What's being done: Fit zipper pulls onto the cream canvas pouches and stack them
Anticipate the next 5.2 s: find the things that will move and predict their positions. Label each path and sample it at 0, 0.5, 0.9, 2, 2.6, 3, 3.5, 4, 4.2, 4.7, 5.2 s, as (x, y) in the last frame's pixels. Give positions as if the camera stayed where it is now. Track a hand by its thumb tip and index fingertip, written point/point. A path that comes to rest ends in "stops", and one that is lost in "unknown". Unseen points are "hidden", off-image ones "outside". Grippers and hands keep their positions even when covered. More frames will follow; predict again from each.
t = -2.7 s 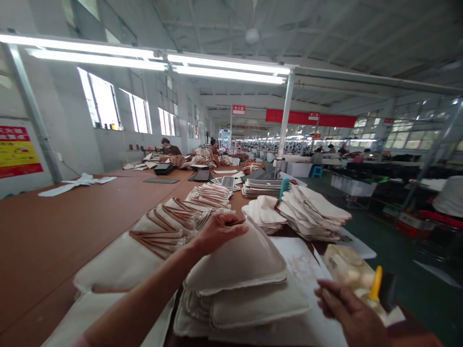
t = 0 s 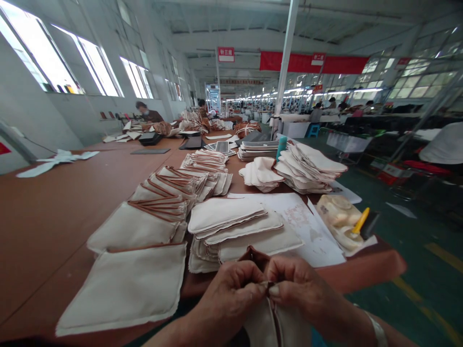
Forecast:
cream canvas pouch with brown zipper: (273, 316) (276, 317) (272, 313) (283, 304) (261, 311) (270, 318) (279, 321) (282, 323) (284, 324) (280, 327) (298, 333)
left hand: (264, 293)/(261, 299) (268, 293)/(267, 301) (274, 276)/(267, 301) (263, 287)/(254, 293) (265, 305)/(252, 297) (268, 316)/(254, 288) (284, 306)/(275, 306) (267, 292)/(266, 307) (269, 289)/(264, 305) (289, 289)/(267, 312) (295, 314)/(281, 324)

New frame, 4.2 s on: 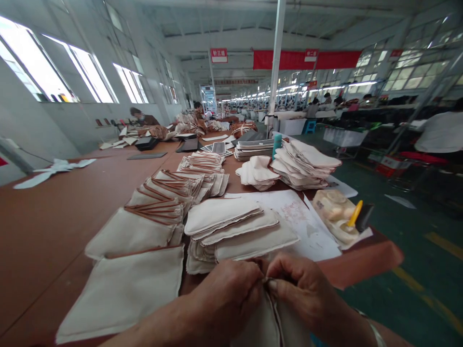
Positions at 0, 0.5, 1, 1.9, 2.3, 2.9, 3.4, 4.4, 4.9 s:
cream canvas pouch with brown zipper: (271, 320) (264, 323) (282, 329) (270, 272) (265, 196) (263, 171) stops
cream canvas pouch with brown zipper: (220, 214) (220, 214) (220, 214) (220, 214) (220, 214) (221, 215) (225, 229) (225, 237) (217, 326)
left hand: (258, 287)/(253, 303) (274, 286)/(256, 310) (281, 311)/(269, 320) (254, 246)/(257, 246) (241, 211)/(239, 201) (240, 226)/(242, 226) (245, 252)/(245, 256) (240, 203)/(240, 203) (240, 296)/(232, 299)
right hand: (271, 286)/(275, 294) (282, 309)/(271, 312) (282, 288)/(301, 315) (269, 276)/(253, 257) unknown

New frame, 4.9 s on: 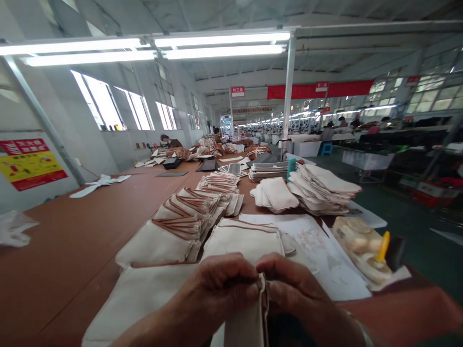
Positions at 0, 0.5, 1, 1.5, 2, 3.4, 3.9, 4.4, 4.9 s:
cream canvas pouch with brown zipper: (245, 316) (261, 342) (267, 333) (274, 330) (272, 334) (279, 331) (284, 332) outside (269, 345)
left hand: (262, 294)/(255, 301) (268, 310)/(268, 321) (266, 298)/(269, 309) (268, 296)/(266, 309) (261, 298)/(264, 309) (279, 302)/(266, 319) (279, 309)/(263, 321) (308, 342)/(272, 339) (268, 330)/(263, 321)
right hand: (271, 280)/(258, 274) (271, 296)/(273, 317) (267, 295)/(275, 302) (274, 295)/(279, 306) (271, 296)/(278, 306) (280, 303)/(288, 321) (288, 302)/(298, 322) (316, 325)/(301, 324) (299, 342)/(286, 328)

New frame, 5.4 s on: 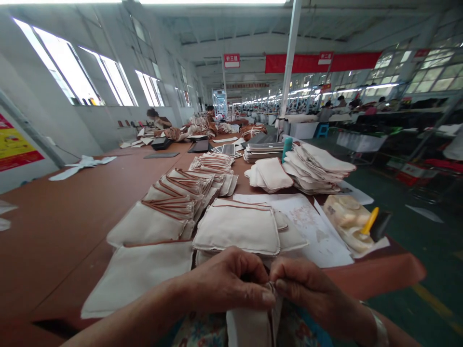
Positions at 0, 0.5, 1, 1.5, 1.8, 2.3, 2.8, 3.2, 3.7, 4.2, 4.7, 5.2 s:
cream canvas pouch with brown zipper: (253, 320) (266, 314) (269, 312) (267, 315) (275, 315) (275, 314) (271, 313) (273, 312) (256, 276) (274, 164) stops
cream canvas pouch with brown zipper: (237, 227) (237, 227) (237, 227) (237, 227) (237, 227) (237, 227) (237, 227) (237, 227) (237, 227) (237, 227) (241, 223) (234, 243)
left hand: (277, 302)/(265, 301) (264, 286)/(265, 293) (264, 283)/(264, 291) (274, 278)/(267, 294) (278, 286)/(266, 299) (280, 287)/(269, 302) (259, 282)/(263, 291) (279, 291)/(267, 297) (238, 254)/(241, 243) (249, 212)/(248, 206) (261, 212)/(264, 214) unknown
right hand: (274, 285)/(282, 301) (266, 286)/(274, 286) (270, 278)/(272, 282) unknown

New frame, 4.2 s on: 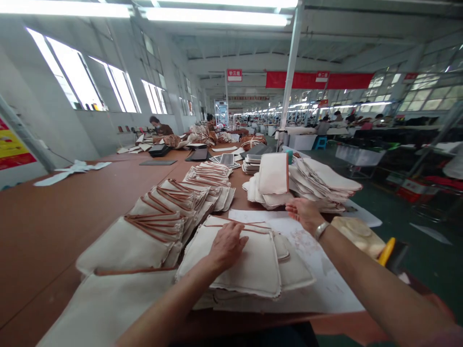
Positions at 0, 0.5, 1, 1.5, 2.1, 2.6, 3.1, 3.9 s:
cream canvas pouch with brown zipper: (231, 258) (236, 260) (222, 316) hidden outside outside outside outside
cream canvas pouch with brown zipper: hidden hidden (234, 256) (231, 256) (232, 272) stops
left hand: (247, 239)/(246, 230) (261, 240)/(264, 241) unknown
right hand: (290, 195)/(289, 194) (272, 215)/(267, 216) (254, 243)/(254, 236) (254, 235)/(247, 233) outside (270, 342)/outside (261, 320)/(266, 338) outside

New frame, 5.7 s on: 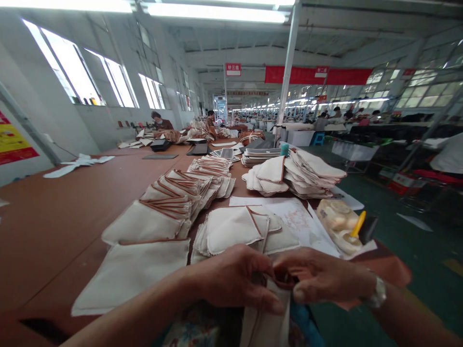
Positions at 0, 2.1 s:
left hand: (278, 312)/(269, 293) (268, 279)/(255, 299)
right hand: (298, 302)/(285, 289) (276, 297)/(280, 313)

